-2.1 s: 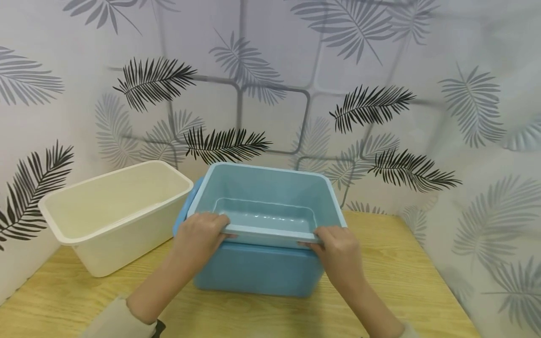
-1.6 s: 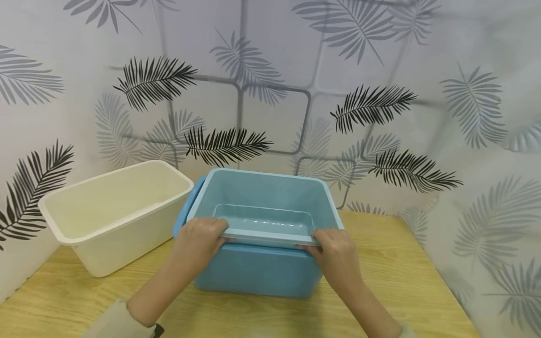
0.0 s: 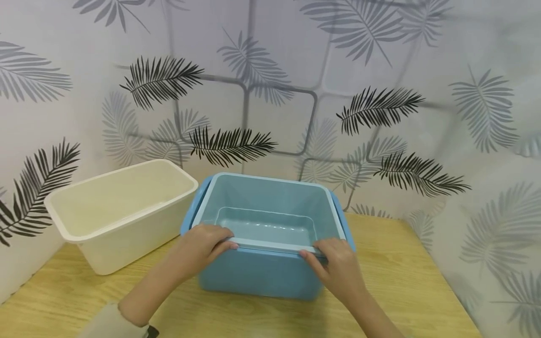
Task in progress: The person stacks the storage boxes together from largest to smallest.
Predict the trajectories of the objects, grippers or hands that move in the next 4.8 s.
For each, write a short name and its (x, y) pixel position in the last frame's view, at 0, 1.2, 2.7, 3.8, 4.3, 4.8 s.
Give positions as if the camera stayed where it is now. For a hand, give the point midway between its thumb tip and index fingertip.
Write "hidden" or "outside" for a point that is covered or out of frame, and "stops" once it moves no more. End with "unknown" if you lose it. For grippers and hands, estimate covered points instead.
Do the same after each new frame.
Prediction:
white storage box: (123, 213) (123, 213) (123, 213) (120, 220) (118, 223) (115, 229)
left hand: (240, 239) (213, 222) (130, 230) (116, 237) (111, 239) (103, 246)
right hand: (305, 245) (274, 238) (164, 228) (167, 229) (169, 229) (166, 238)

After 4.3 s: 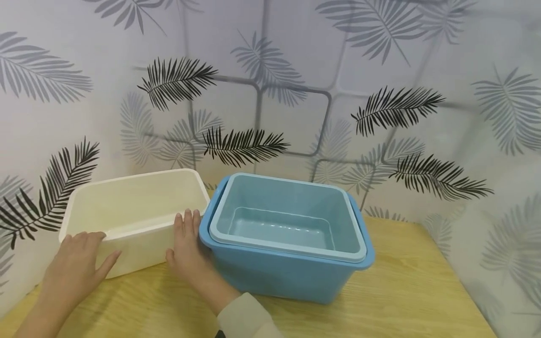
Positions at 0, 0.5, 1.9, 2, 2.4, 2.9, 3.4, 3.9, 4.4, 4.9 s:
white storage box: (135, 221) (132, 227) (118, 227) (118, 223) (113, 210) (115, 192) (118, 179) (123, 166) (147, 164) (168, 164)
left hand: (128, 236) (120, 243) (95, 242) (94, 239) (86, 224) (81, 203) (84, 187) (89, 171) (109, 174) (136, 173)
right hand: (182, 227) (180, 236) (175, 231) (175, 227) (172, 214) (173, 201) (178, 188) (184, 176) (202, 173) (224, 177)

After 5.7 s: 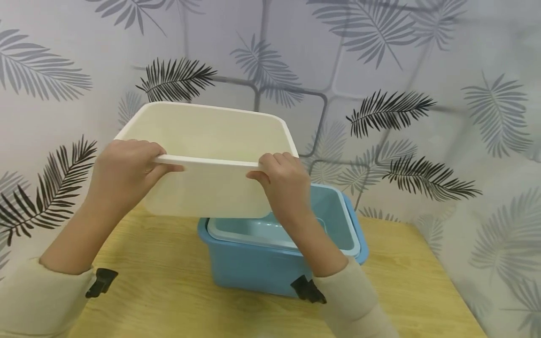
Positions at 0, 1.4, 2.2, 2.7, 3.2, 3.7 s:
white storage box: (210, 160) (284, 166) (296, 180) (293, 189) (289, 197) (287, 204)
left hand: (180, 168) (257, 173) (269, 188) (266, 197) (263, 208) (261, 216)
right hand: (257, 174) (326, 180) (338, 195) (333, 205) (328, 215) (324, 223)

